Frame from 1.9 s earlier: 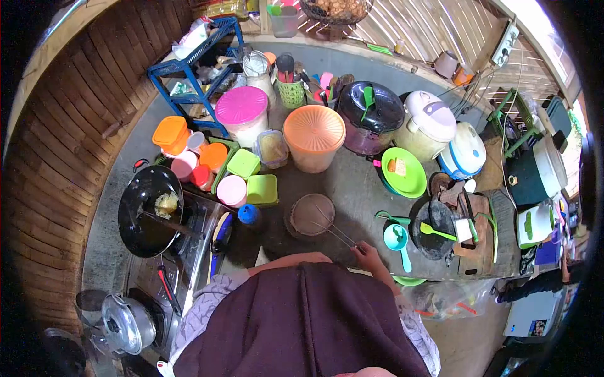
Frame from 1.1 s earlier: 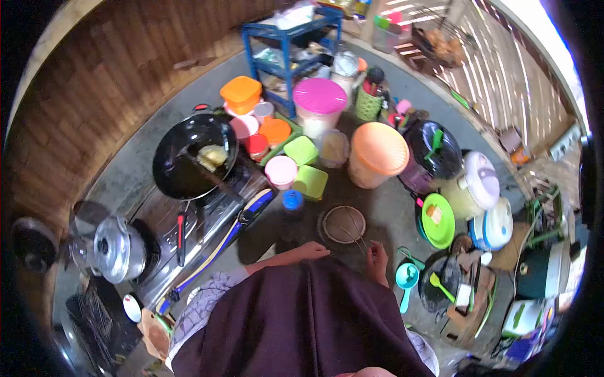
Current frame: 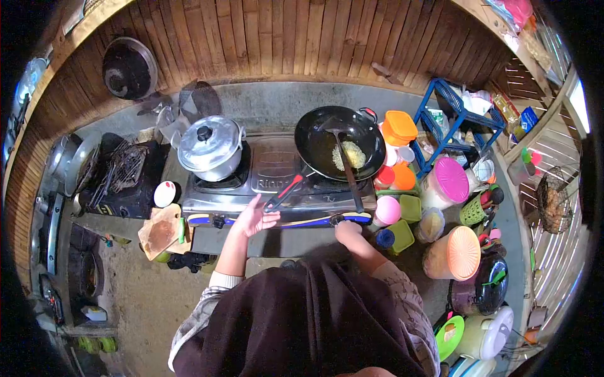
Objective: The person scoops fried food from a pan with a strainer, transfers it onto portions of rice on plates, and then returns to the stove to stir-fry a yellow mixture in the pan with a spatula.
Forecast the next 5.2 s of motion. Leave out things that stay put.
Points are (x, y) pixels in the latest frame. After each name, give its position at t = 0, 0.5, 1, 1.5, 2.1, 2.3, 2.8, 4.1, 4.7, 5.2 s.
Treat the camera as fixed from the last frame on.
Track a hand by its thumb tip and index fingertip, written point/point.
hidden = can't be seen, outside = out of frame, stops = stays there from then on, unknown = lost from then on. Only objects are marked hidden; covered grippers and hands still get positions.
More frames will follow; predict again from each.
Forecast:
metal spatula with dark handle: (347, 170) (347, 170) (347, 170) (347, 170) (347, 170) (348, 168) (357, 164) (380, 186) (352, 158) (362, 158)
left hand: (259, 192)/(275, 203) (290, 188)/(287, 196) (289, 182)/(287, 191) (289, 174)/(287, 185) (288, 181)/(284, 193) (287, 184)/(284, 195) (287, 185)/(280, 199) (288, 187)/(284, 197) (288, 186)/(285, 194) (288, 184)/(283, 191)
right hand: (336, 227)/(341, 226) (339, 228)/(340, 228) (339, 226)/(341, 228) (339, 227)/(340, 228) (340, 223)/(346, 220) (354, 213)/(364, 197) (370, 188)/(374, 174) (410, 212)/(409, 197) (368, 179)/(370, 165) (374, 175)/(376, 163)

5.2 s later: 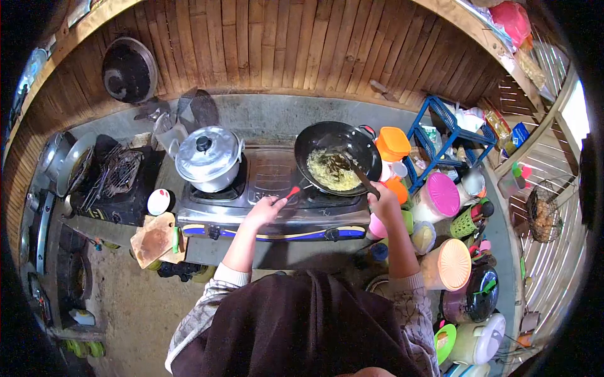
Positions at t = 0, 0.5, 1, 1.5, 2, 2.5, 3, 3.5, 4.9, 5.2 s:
metal spatula with dark handle: (359, 174) (378, 196) (391, 206) (389, 208) (360, 192) (348, 166) (357, 179) (373, 197) (347, 174) (350, 166)
left hand: (286, 198)/(281, 205) (286, 196)/(282, 204) (281, 193)/(278, 205) (259, 190)/(271, 201) (278, 199)/(280, 198) (288, 201)/(288, 184) (287, 200)/(291, 183) (285, 197)/(294, 187) unknown
right hand: (370, 191)/(372, 179) (399, 218)/(401, 205) (415, 229)/(414, 216) (413, 232)/(414, 219) (375, 216)/(378, 201) (357, 192)/(361, 177) (371, 209)/(376, 200) (393, 238)/(397, 228) (357, 202)/(362, 191) (357, 189)/(362, 180)

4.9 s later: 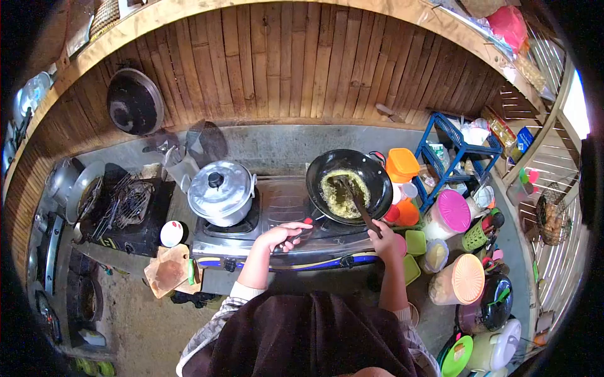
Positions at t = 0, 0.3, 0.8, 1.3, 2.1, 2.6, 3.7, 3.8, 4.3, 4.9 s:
metal spatula with dark handle: (361, 205) (362, 197) (377, 216) (393, 236) (395, 242) (396, 242) (363, 199) (369, 203) (387, 219) (404, 233)
right hand: (371, 230)/(375, 219) (370, 217)/(374, 208) (387, 236)/(391, 228) (412, 261)/(414, 253) (419, 272)/(419, 262) (418, 270)/(420, 259) (372, 221)/(376, 209) (377, 222)/(381, 210) (403, 239)/(404, 228) (432, 256)/(431, 245)

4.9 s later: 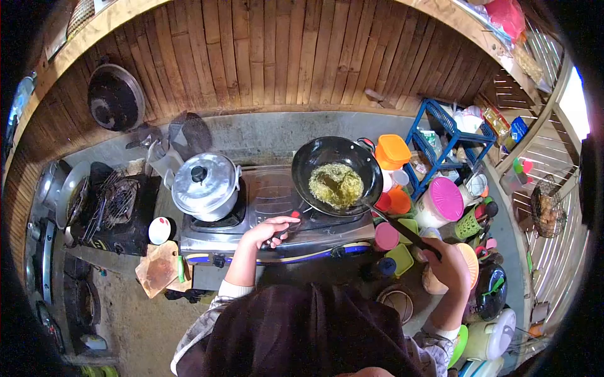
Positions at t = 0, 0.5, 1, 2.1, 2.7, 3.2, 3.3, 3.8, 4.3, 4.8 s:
metal spatula with dark handle: (397, 226) (385, 225) (356, 199) (374, 216) (385, 229) (390, 230) (390, 230) (379, 225) (370, 208) (356, 195)
right hand: (427, 250)/(425, 238) (411, 247)/(411, 235) (375, 222)/(377, 212) (390, 244)/(391, 231) (410, 260)/(412, 246) (415, 260)/(417, 245) (415, 260)/(418, 245) (401, 251)/(402, 239) (383, 234)/(386, 222) (362, 225)/(367, 210)

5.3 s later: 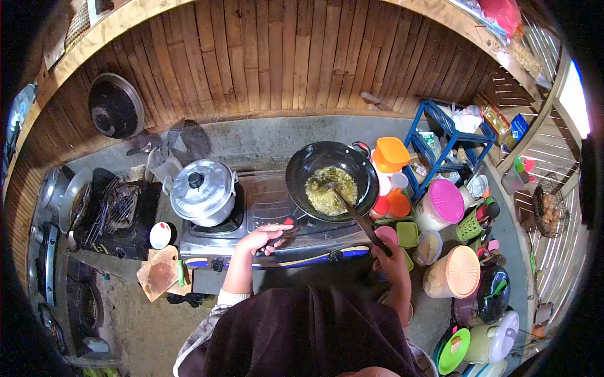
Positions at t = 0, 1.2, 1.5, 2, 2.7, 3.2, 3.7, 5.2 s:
metal spatula with dark handle: (360, 220) (370, 231) (357, 218) (349, 201) (380, 226) (387, 239) (390, 241) (363, 203)
right hand: (375, 247)/(377, 233) (392, 260)/(393, 250) (374, 248)/(376, 235) (359, 229)/(363, 214) (399, 250)/(400, 242) (416, 263)/(416, 255) (421, 263)/(419, 257) (375, 226)/(379, 214)

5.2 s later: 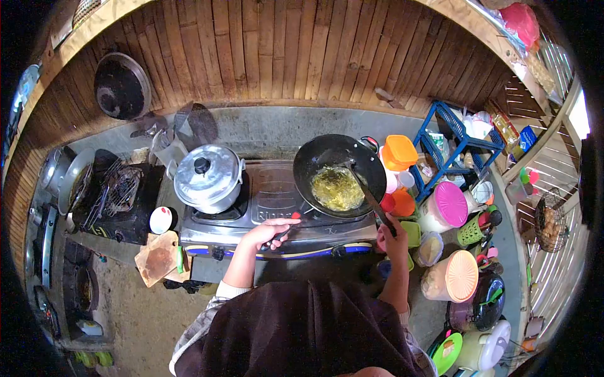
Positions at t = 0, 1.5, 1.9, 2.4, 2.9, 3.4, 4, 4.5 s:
metal spatula with dark handle: (371, 200) (398, 240) (390, 234) (358, 207) (368, 207) (386, 227) (367, 216) (347, 196)
right hand: (382, 224)/(386, 212) (426, 268)/(427, 259) (417, 258)/(416, 250) (372, 235)/(375, 224) (376, 232)/(381, 220) (407, 251)/(409, 244) (382, 239)/(386, 230) (351, 227)/(358, 211)

